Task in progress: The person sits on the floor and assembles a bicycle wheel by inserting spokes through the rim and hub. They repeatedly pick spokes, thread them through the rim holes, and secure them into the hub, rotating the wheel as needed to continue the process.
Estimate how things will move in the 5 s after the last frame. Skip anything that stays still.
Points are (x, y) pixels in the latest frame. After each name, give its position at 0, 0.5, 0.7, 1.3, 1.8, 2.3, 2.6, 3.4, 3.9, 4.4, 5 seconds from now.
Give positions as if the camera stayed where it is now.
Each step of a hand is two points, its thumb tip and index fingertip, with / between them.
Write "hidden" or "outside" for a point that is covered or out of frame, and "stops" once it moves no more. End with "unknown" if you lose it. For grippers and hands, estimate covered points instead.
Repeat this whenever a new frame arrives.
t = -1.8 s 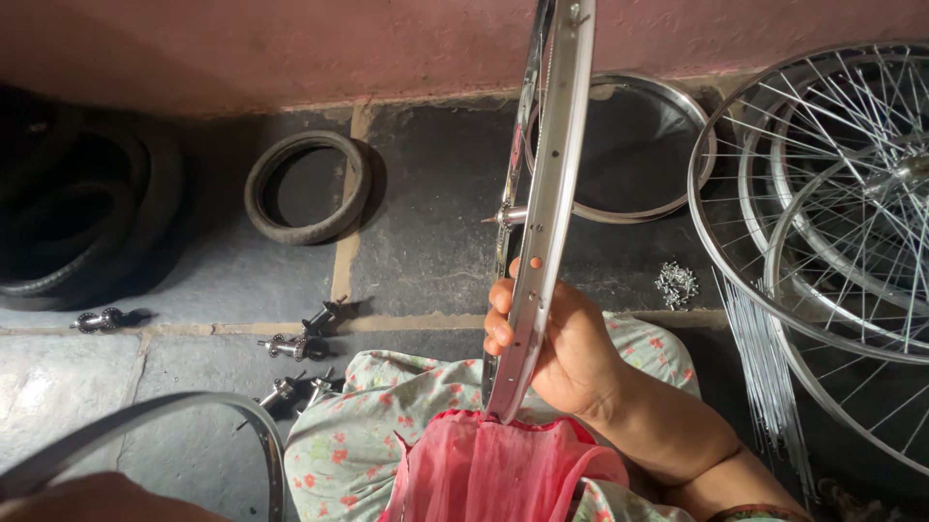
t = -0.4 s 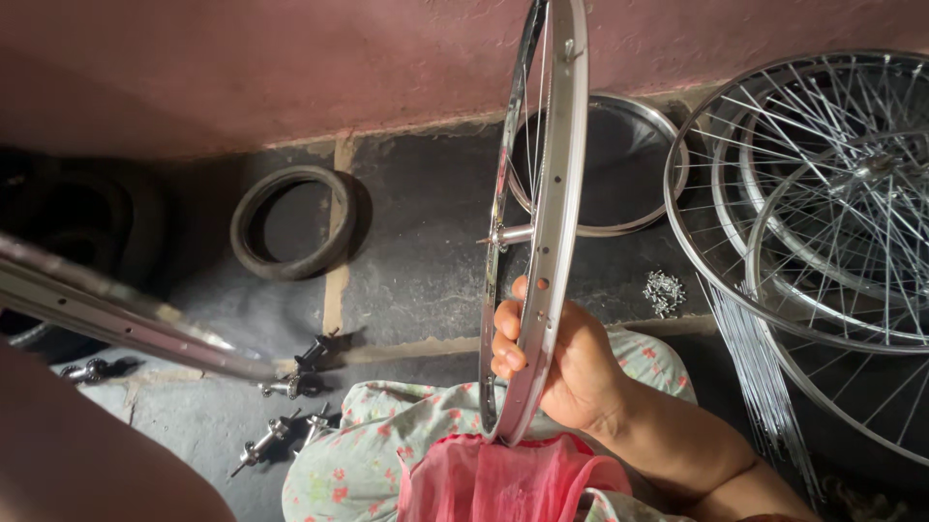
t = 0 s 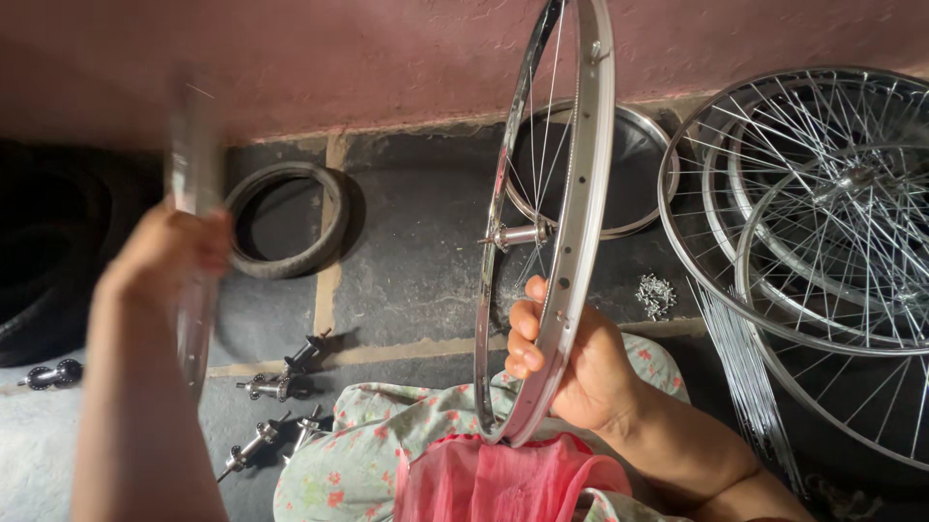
partly spoked silver bicycle wheel with hub: (546, 226) (542, 223) (539, 222) (538, 226) (468, 239) (483, 234) (501, 227) (511, 226) (488, 238) stops
large bare silver bicycle rim: (195, 246) (232, 302) stops
small silver spoke nipple: hidden hidden hidden hidden hidden hidden hidden (646, 276) (507, 334) hidden hidden
left hand: (213, 219)/(217, 219) (361, 340)/(354, 314) (358, 346)/(352, 330) (421, 311)/(398, 275) (512, 358)/(496, 295) (513, 352)/(512, 301) (525, 357)/(525, 307) (532, 347)/(525, 320) (536, 322)/(510, 289) (533, 329)/(513, 298) (531, 339)/(512, 304)
right hand: (558, 291)/(540, 301) (557, 295)/(536, 305) (555, 293)/(534, 304) (548, 297)/(524, 303) (493, 301)/(466, 322) (610, 281)/(622, 257) (635, 303)/(658, 282) (647, 256)/(651, 251) (536, 351)/(517, 333) (523, 349)/(506, 335) (509, 360)/(484, 346)

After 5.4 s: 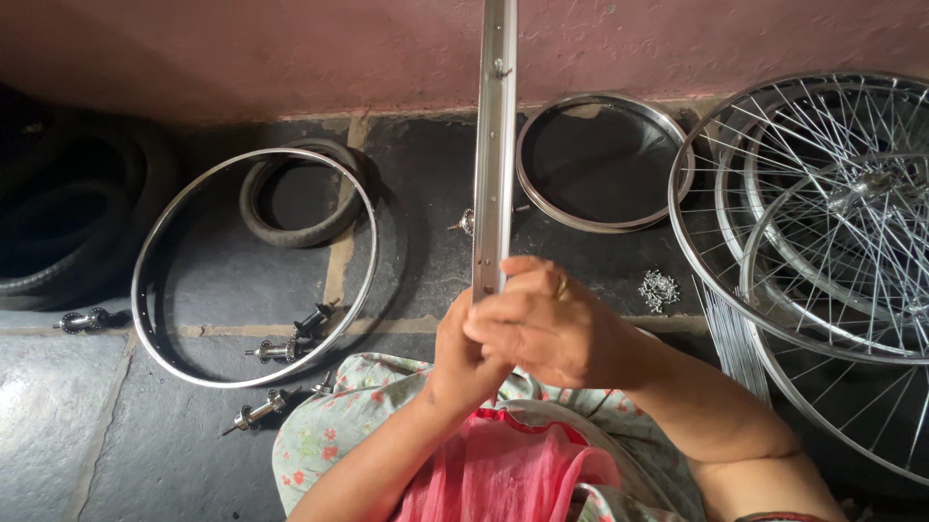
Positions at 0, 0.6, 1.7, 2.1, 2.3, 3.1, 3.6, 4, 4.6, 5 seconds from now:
partly spoked silver bicycle wheel with hub: (492, 210) (493, 212) (467, 214) (466, 207) (473, 190) (484, 197) (480, 199) (482, 204) (491, 211) (474, 209)
left hand: (513, 338)/(507, 297) (514, 346)/(501, 311) (479, 349)/(475, 325) (480, 339)/(477, 311) (485, 267)/(473, 228) (494, 304)/(483, 285) (493, 326)/(483, 297) (495, 338)/(487, 300) (498, 344)/(501, 290) (487, 349)/(490, 302)
right hand: (494, 355)/(482, 325) (486, 358)/(482, 337) (520, 226)/(524, 222) (486, 232)/(499, 246) (480, 254)/(490, 263) (514, 304)/(509, 315) (509, 256)/(501, 271) (495, 250)/(489, 271) (503, 270)/(488, 279) (619, 282)/(644, 267)

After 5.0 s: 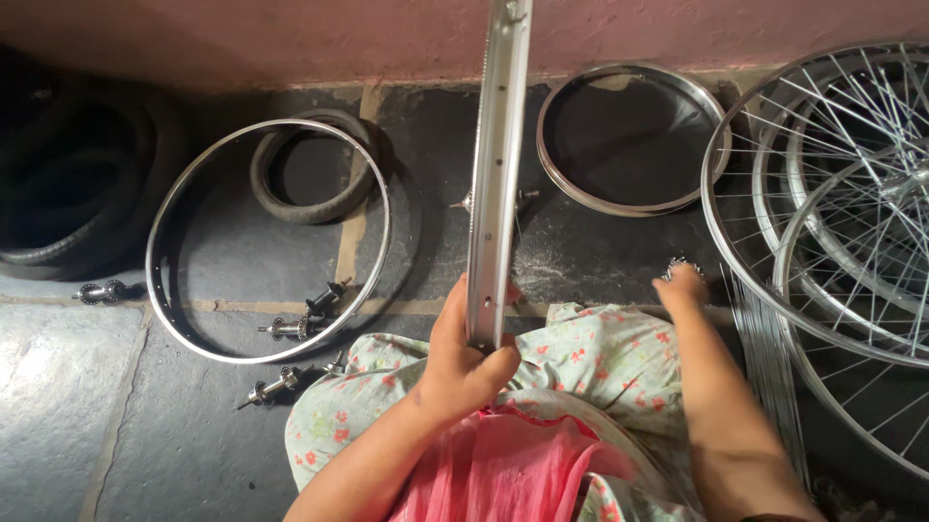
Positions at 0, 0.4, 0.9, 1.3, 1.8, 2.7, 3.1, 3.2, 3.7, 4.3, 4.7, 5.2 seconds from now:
partly spoked silver bicycle wheel with hub: (493, 194) (489, 184) (489, 183) (493, 192) (507, 195) (508, 193) (512, 197) (511, 196) (510, 196) (496, 194) (504, 196) (488, 201)
small silver spoke nipple: hidden hidden (686, 283) (554, 271) (491, 283) hidden hidden hidden hidden hidden hidden hidden
left hand: (502, 343)/(507, 295) (499, 341)/(497, 277) (502, 328)/(497, 265) (514, 322)/(512, 274) (529, 317)/(520, 271) (530, 319)/(511, 263) (531, 323)/(525, 276) (532, 321)/(523, 276) (532, 326)/(519, 277) (524, 324)/(504, 270) (527, 328)/(512, 277) (495, 360)/(500, 301)
right hand: (640, 268)/(668, 253) (657, 280)/(676, 283) (692, 253)/(693, 249) (562, 271)/(569, 265) (515, 313)/(499, 287) (495, 318)/(494, 300) (496, 318)/(504, 299) (500, 327)/(506, 298) (504, 324)/(504, 308) (496, 318)/(494, 306) (483, 323)/(490, 311) (522, 226)/(531, 211)

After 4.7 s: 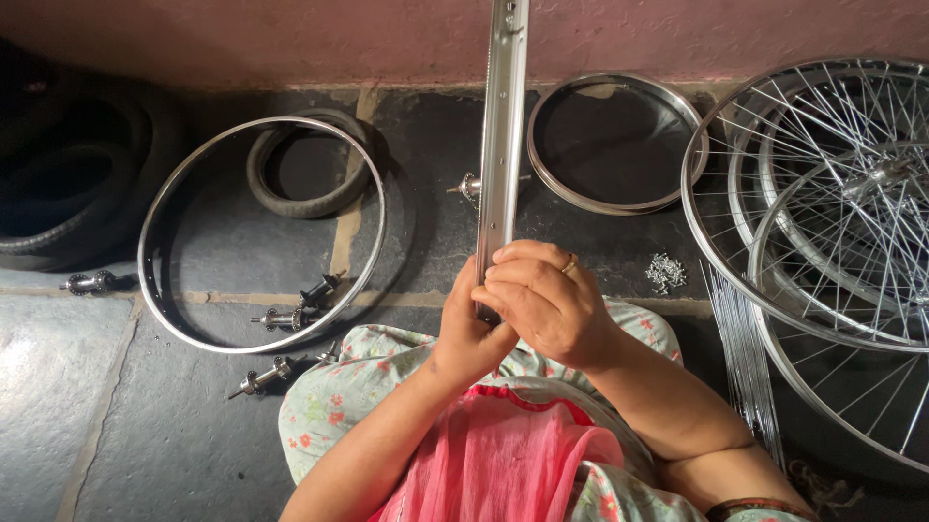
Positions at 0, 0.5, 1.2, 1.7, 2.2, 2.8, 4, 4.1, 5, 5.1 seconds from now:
partly spoked silver bicycle wheel with hub: (498, 183) (483, 187) (489, 155) (503, 148) (518, 181) (504, 187) (488, 190) (489, 187) (472, 170) (475, 169)
left hand: (519, 308)/(505, 259) (488, 339)/(493, 281) (486, 232)/(466, 175) (508, 282)/(491, 261) (521, 306)/(507, 269) (515, 299)/(500, 273) (502, 309)/(503, 255) (501, 314)/(503, 258) (487, 308)/(484, 263) (488, 308)/(486, 262)
right hand: (478, 295)/(486, 281) (514, 217)/(522, 202) (491, 238)/(493, 250) (512, 255)/(509, 260) (541, 245)/(535, 258) (514, 228)/(498, 234) (499, 249)/(480, 253) (505, 253)/(487, 261) (659, 287)/(667, 285) (658, 288)/(665, 284)

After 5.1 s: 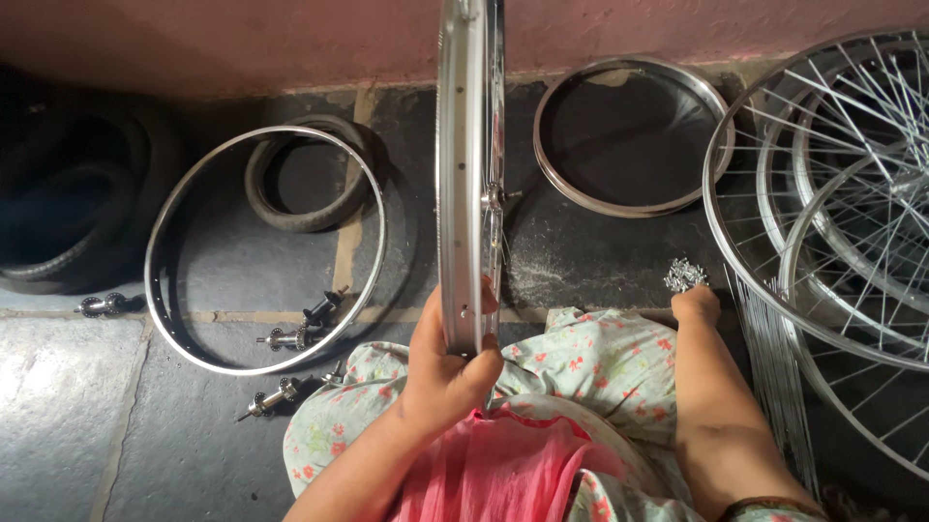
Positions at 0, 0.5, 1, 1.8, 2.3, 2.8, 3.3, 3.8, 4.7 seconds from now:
partly spoked silver bicycle wheel with hub: (469, 194) (476, 200) (486, 210) (499, 213) (498, 215) (491, 218) (493, 217) (469, 219) (490, 158)
small silver spoke nipple: hidden (649, 279) (484, 331) (486, 336) (484, 337) (483, 338) (486, 344) hidden hidden
left hand: (489, 345)/(484, 297) (499, 339)/(497, 298) (519, 333)/(507, 293) (530, 341)/(517, 302) (527, 349)/(514, 305) (527, 350)/(516, 310) (522, 354)/(513, 315) (487, 379)/(485, 332) (500, 301)/(482, 273)
right hand: (679, 291)/(687, 287) (651, 251)/(654, 247) (491, 330)/(491, 319) (479, 341)/(489, 329) (478, 358)/(500, 332) (489, 356)/(492, 340) (474, 354)/(492, 344) (506, 235)/(516, 230) (508, 262)/(499, 261)

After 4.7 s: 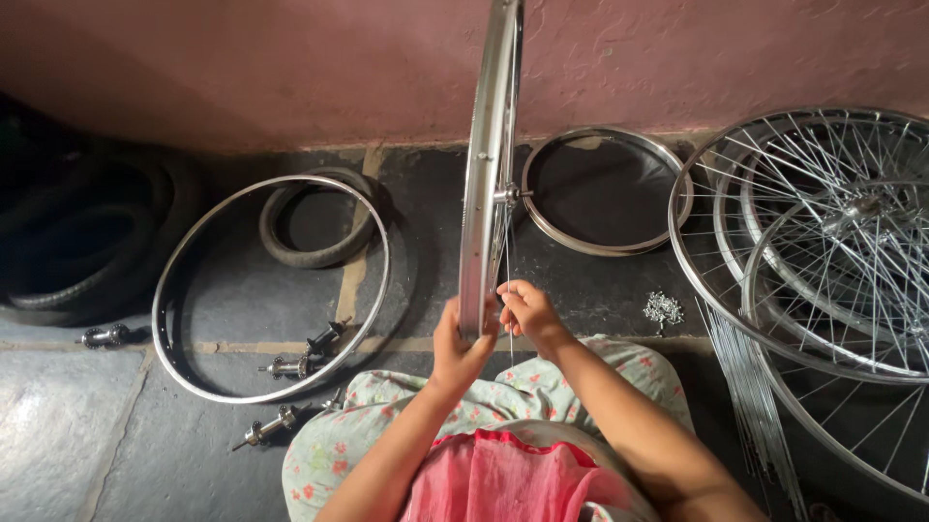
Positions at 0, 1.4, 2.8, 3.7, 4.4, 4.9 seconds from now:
partly spoked silver bicycle wheel with hub: (488, 194) (486, 228) (488, 238) (506, 241) (483, 238) (504, 235)
left hand: (496, 319)/(480, 293) (529, 331)/(501, 312) (522, 342)/(505, 333) (531, 351)/(509, 337) (517, 343)/(486, 336) (517, 355)/(514, 322)
right hand: (502, 291)/(493, 290) (504, 272)/(483, 275) (482, 328)/(487, 310) (492, 323)/(502, 308) (488, 318)/(487, 291) (537, 286)/(534, 273)

